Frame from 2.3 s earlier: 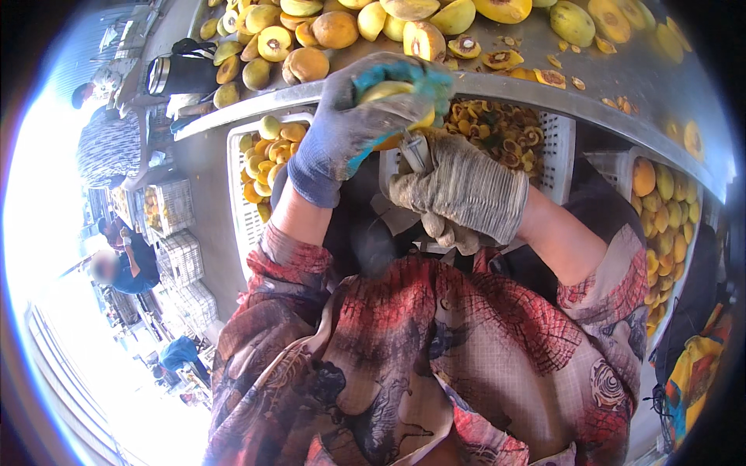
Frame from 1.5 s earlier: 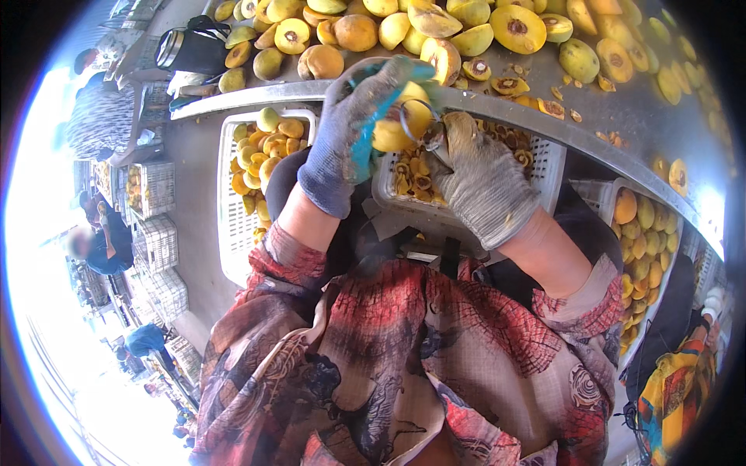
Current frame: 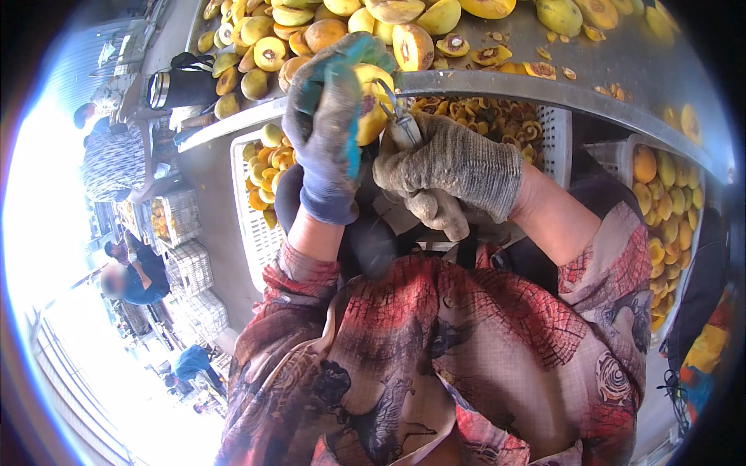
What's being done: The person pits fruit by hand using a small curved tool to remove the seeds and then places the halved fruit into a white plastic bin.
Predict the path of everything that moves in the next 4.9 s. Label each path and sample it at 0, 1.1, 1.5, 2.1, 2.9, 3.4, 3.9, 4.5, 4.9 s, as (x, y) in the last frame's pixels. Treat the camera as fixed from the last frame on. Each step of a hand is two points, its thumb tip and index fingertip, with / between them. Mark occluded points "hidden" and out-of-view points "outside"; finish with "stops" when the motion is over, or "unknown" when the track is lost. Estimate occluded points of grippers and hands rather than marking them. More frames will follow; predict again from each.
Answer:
curved metal pitting tool: (402, 123) (383, 119) (383, 121) (362, 165) (386, 121) (392, 143) hidden hidden hidden
yellow peach half: (371, 103) (367, 90) (370, 102) (354, 90) (384, 86) (377, 68) hidden hidden hidden
left hand: (342, 74)/(352, 46) (372, 78)/(360, 46) (348, 65)/(366, 50) (344, 78)/(343, 46) (364, 54)/(370, 31) (345, 33)/(377, 22) (261, 142)/(240, 128) (296, 75)/(264, 57) (338, 46)/(331, 6)
right hand: (376, 171)/(377, 169) (362, 155)/(362, 156) (359, 160)/(361, 161) (369, 178)/(370, 157) (370, 168)/(364, 154) (405, 154)/(404, 134) (475, 144)/(474, 128) (439, 154)/(447, 131) (419, 154)/(428, 123)

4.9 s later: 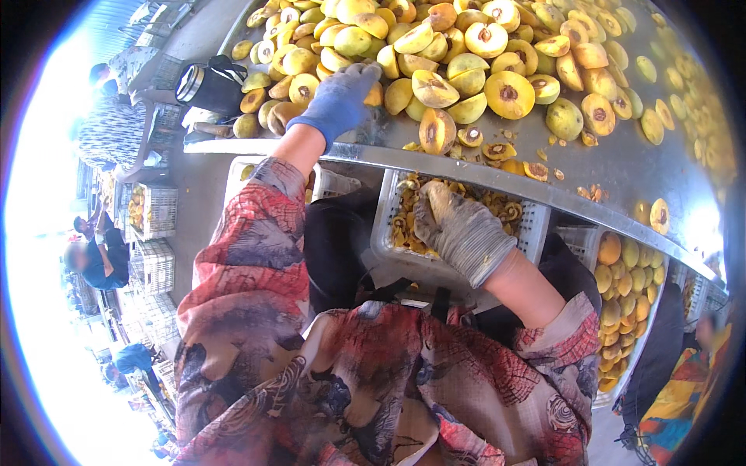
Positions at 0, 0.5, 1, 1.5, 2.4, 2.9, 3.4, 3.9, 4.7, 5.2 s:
curved metal pitting tool: hidden (443, 164) (432, 172) (422, 187) (422, 212) (415, 211) (414, 211) (413, 223) (404, 238) (404, 241)
orange peach half: (369, 93) (421, 146) (447, 175) (449, 181) (429, 196) (412, 188) (402, 188) (401, 182) (391, 198) (379, 211)
left hand: (378, 102)/(385, 63) (393, 123)/(408, 103) (430, 150)/(428, 119) (425, 148)/(425, 123) (433, 168)/(439, 146) (429, 166)/(428, 141) (423, 161)/(422, 142) (435, 189)/(433, 165) (417, 209)/(434, 176) (388, 182)/(395, 151)
right hand: (427, 222)/(440, 197) (424, 187)/(448, 160) (418, 201)/(427, 181) (401, 214)/(398, 192) (396, 239)/(395, 225) (391, 237)/(393, 223) (384, 235)/(391, 224) (392, 248)/(394, 243) (392, 268)/(395, 270) (387, 283)/(393, 282)

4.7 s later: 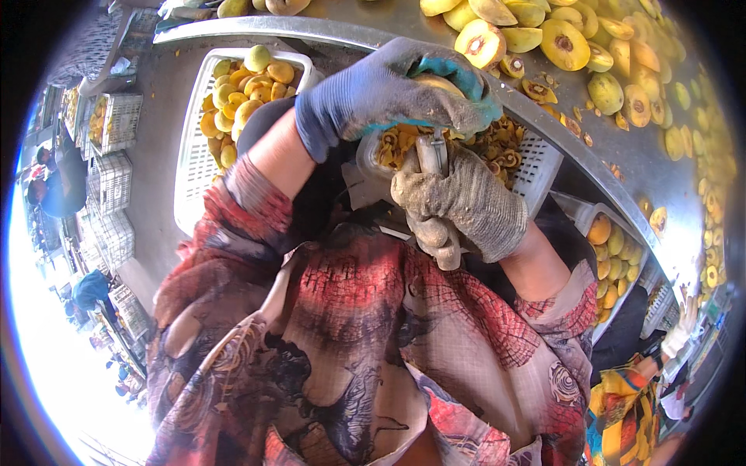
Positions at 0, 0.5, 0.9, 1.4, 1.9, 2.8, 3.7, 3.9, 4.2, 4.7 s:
curved metal pitting tool: (432, 151) (437, 156) (452, 130) (467, 104) (479, 84) (442, 93) (433, 116) (438, 125) (441, 130) (448, 150)
pale yellow peach half: (492, 9) (492, 9) (492, 9) (499, 3) (443, 11) (480, 65) (485, 86) (473, 91) (476, 86) (470, 101)
left hand: (458, 119)/(475, 88) (434, 74)/(442, 43) (209, 100)/(203, 80) (507, 20)/outside outside (478, 50)/(472, 15) (476, 49)/(481, 40) (473, 60)/(477, 45) (479, 68)/(481, 49) (474, 119)/(497, 80)
right hand: (415, 189)/(409, 192) (409, 208)/(408, 207) (454, 161)/(466, 139) (445, 149)/(459, 132) (450, 107)/(483, 85) (430, 128)/(438, 100) (398, 134)/(405, 116) (415, 152)/(410, 149) (410, 157)/(413, 148) (431, 189)/(412, 197)

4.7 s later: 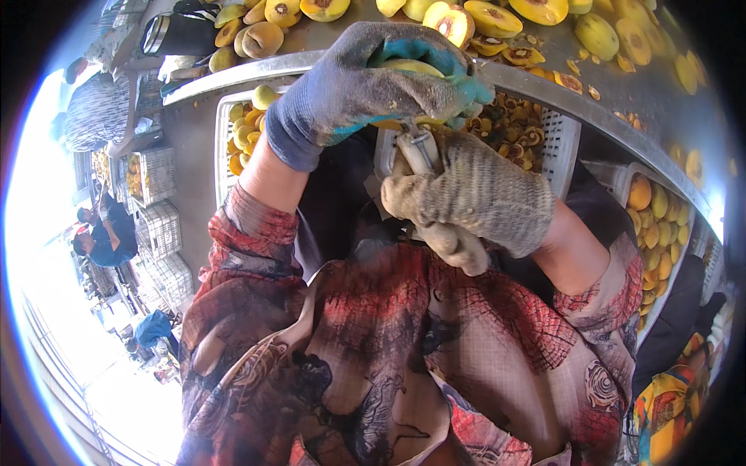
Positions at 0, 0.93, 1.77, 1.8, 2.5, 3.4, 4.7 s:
curved metal pitting tool: (418, 147) hidden (431, 75) (429, 74) (426, 109) (441, 113) (411, 110)
small yellow peach half: (390, 5) (390, 5) (381, 38) (385, 42) (416, 67) (416, 93) (364, 114)
left hand: (427, 107)/(448, 56) (257, 96)/(239, 73) (338, 3)/outside (344, 7)/outside (405, 41)/(414, 15) (413, 77)/(414, 45) (345, 104)/(347, 73)
right hand: (404, 191)/(398, 203) (489, 148)/(495, 145) (419, 101)/(443, 74) (421, 100)/(444, 76) (405, 134)/(412, 102) (441, 131)/(447, 109) (440, 133)/(432, 110)

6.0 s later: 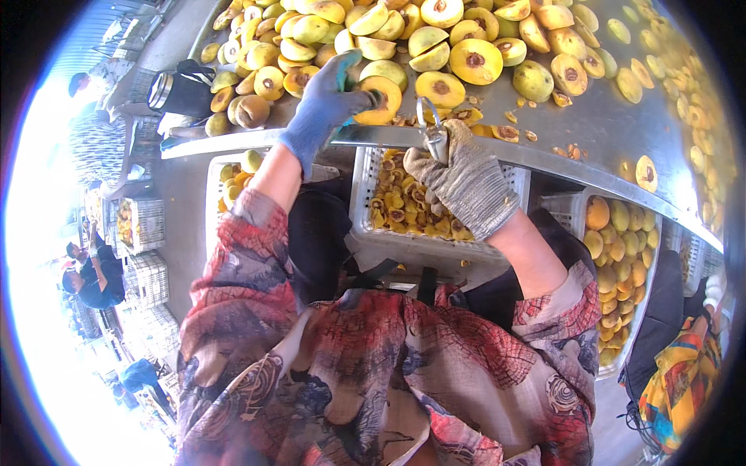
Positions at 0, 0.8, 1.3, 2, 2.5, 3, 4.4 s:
curved metal pitting tool: (434, 135) (400, 153) (385, 167) (389, 190) (380, 217) (387, 204) (416, 139)
pink-tinged peach half: (377, 100) (385, 139) (384, 148) (390, 160) (380, 171) (366, 144) hidden
large greenish peach half: (385, 73) (385, 73) (385, 73) (385, 73) (385, 73) (385, 73) (377, 117)
left hand: (368, 97)/(369, 67) (374, 126)/(375, 101) (384, 140)/(382, 113) (387, 146)/(387, 114) (384, 168)/(382, 142) (363, 139)/(358, 107) (332, 86)/(386, 77)
right hand: (410, 165)/(433, 145) (387, 167)/(397, 150) (365, 187)/(370, 165) (370, 229)/(368, 239) (364, 247)/(367, 241) (377, 246)/(380, 243) (400, 160)/(423, 136)

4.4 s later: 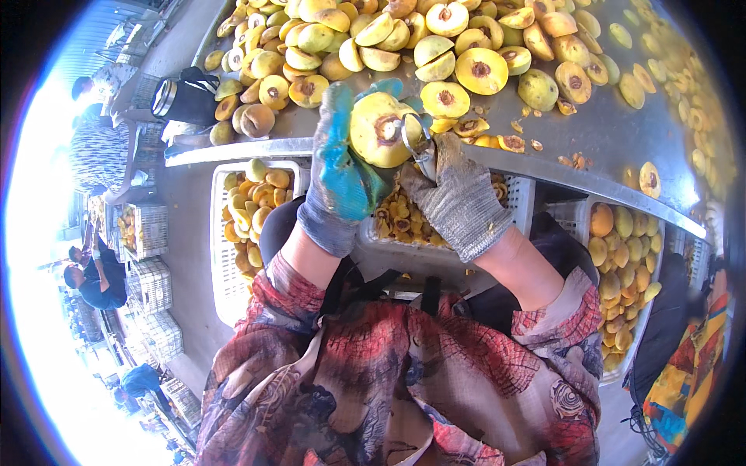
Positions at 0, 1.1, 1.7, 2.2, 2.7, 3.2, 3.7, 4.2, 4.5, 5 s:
curved metal pitting tool: (422, 151) (399, 193) (406, 196) (409, 198) (403, 210) (399, 212) (395, 203) hidden hidden hidden
large greenish peach half: (382, 129) (395, 163) (397, 153) (402, 152) (396, 168) (395, 171) (397, 160) hidden hidden hidden
yellow-green peach half: (445, 99) (445, 99) (445, 99) (445, 99) (445, 99) (445, 99) (445, 99) (445, 99) (445, 99) (395, 76)
left hand: (336, 98)/(391, 88) (377, 147)/(394, 113) (406, 152)/(398, 109) (414, 159)/(415, 118) (406, 188)/(423, 135) (411, 172)/(420, 129) (389, 160)/(378, 115) (238, 205)/(229, 189) (419, 108)/(396, 82) (387, 57)/(409, 55)
right hand: (405, 173)/(428, 148) (378, 216)/(382, 192) (378, 230)/(381, 226) (391, 229)/(373, 230) (396, 235)/(386, 249) (393, 249)/(383, 259) (378, 254)/(374, 247) (451, 206)/(450, 193) (444, 220)/(442, 214) (446, 217)/(447, 201)

